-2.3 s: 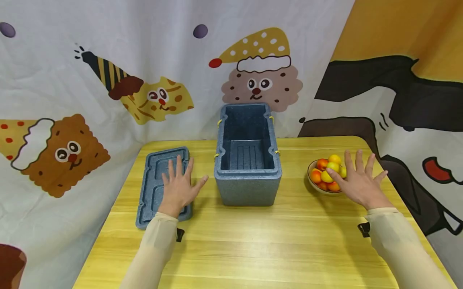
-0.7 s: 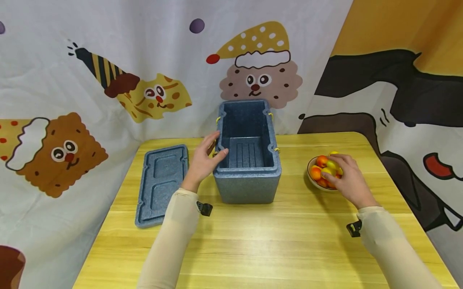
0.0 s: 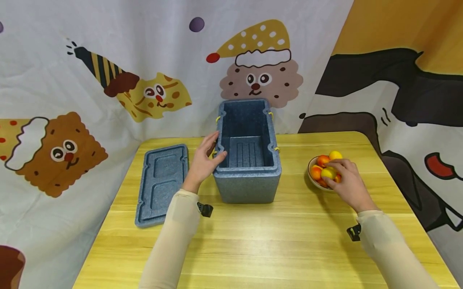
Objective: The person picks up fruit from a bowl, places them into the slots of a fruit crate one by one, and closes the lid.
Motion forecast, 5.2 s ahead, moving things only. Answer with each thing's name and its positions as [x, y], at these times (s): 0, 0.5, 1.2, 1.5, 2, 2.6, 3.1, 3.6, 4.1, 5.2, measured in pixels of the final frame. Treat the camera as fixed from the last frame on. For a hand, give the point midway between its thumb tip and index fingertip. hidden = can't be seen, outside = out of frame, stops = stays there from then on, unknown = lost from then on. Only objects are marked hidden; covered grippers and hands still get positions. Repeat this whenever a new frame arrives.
yellow lemon: [328, 173] [327, 176] [326, 175] [329, 167] [311, 123] [265, 98] [254, 98] [247, 103] [246, 101] hidden
right hand: [327, 172] [326, 176] [326, 175] [328, 166] [312, 120] [265, 94] [254, 94] [246, 99] [246, 97] [303, 103]

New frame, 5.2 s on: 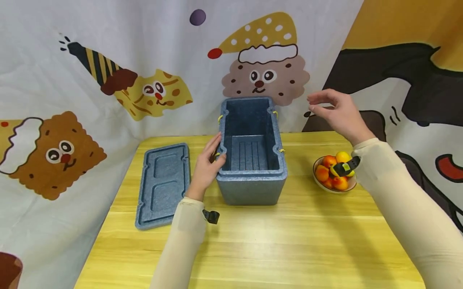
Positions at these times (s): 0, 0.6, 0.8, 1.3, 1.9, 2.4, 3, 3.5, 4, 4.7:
yellow lemon: [335, 170] [335, 170] [335, 170] [335, 170] [335, 170] [335, 174] [335, 174] [336, 173] [343, 167] [337, 144]
right hand: [311, 102] [327, 125] [331, 138] [337, 161] [336, 172] [335, 175] [334, 174] [336, 173] [346, 166] [342, 141]

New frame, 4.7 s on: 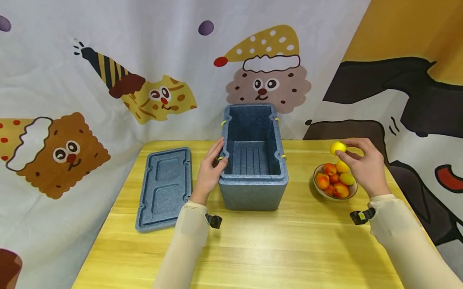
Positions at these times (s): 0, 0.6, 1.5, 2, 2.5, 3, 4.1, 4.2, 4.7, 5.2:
yellow lemon: [338, 149] [311, 114] [267, 99] [261, 99] [256, 101] [255, 101] [268, 140] stops
right hand: [342, 148] [313, 110] [267, 95] [259, 95] [252, 99] [250, 99] [251, 99] [248, 98] [264, 95] [296, 95]

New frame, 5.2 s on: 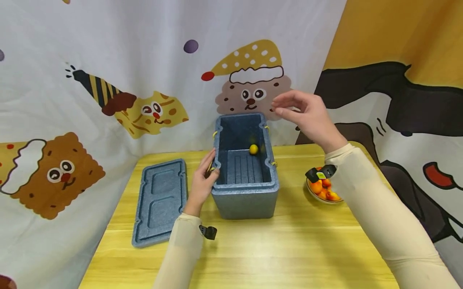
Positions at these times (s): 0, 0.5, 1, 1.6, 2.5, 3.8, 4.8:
yellow lemon: hidden [332, 169] [332, 169] [332, 169] [330, 170] [337, 168] [318, 135]
right hand: [277, 105] [307, 116] [332, 140] [336, 157] [331, 168] [340, 164] [323, 132]

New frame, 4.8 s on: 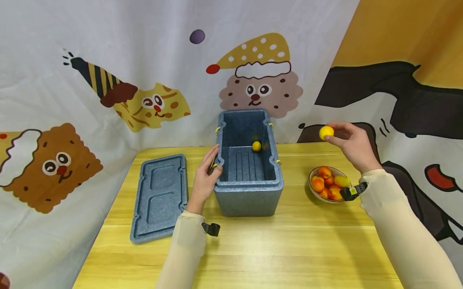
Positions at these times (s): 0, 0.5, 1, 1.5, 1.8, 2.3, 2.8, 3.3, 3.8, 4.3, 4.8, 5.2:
yellow lemon: [326, 133] [309, 116] [292, 106] [276, 101] [266, 98] [258, 101] [250, 100] [244, 105] [244, 108] [244, 145] stops
right hand: [329, 130] [311, 113] [293, 103] [277, 99] [266, 96] [258, 99] [247, 99] [241, 105] [240, 107] [240, 107] [249, 105] [261, 101]

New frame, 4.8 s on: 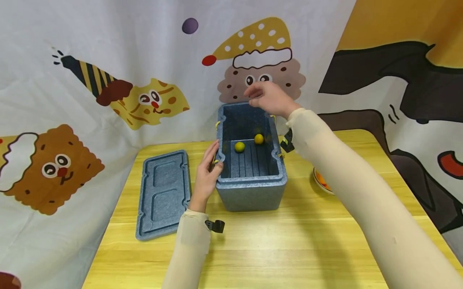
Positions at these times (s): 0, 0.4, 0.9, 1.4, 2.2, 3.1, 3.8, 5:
right hand: [248, 98] [260, 93] [291, 104] [321, 126] [350, 161] [349, 167] [350, 174] [352, 170]

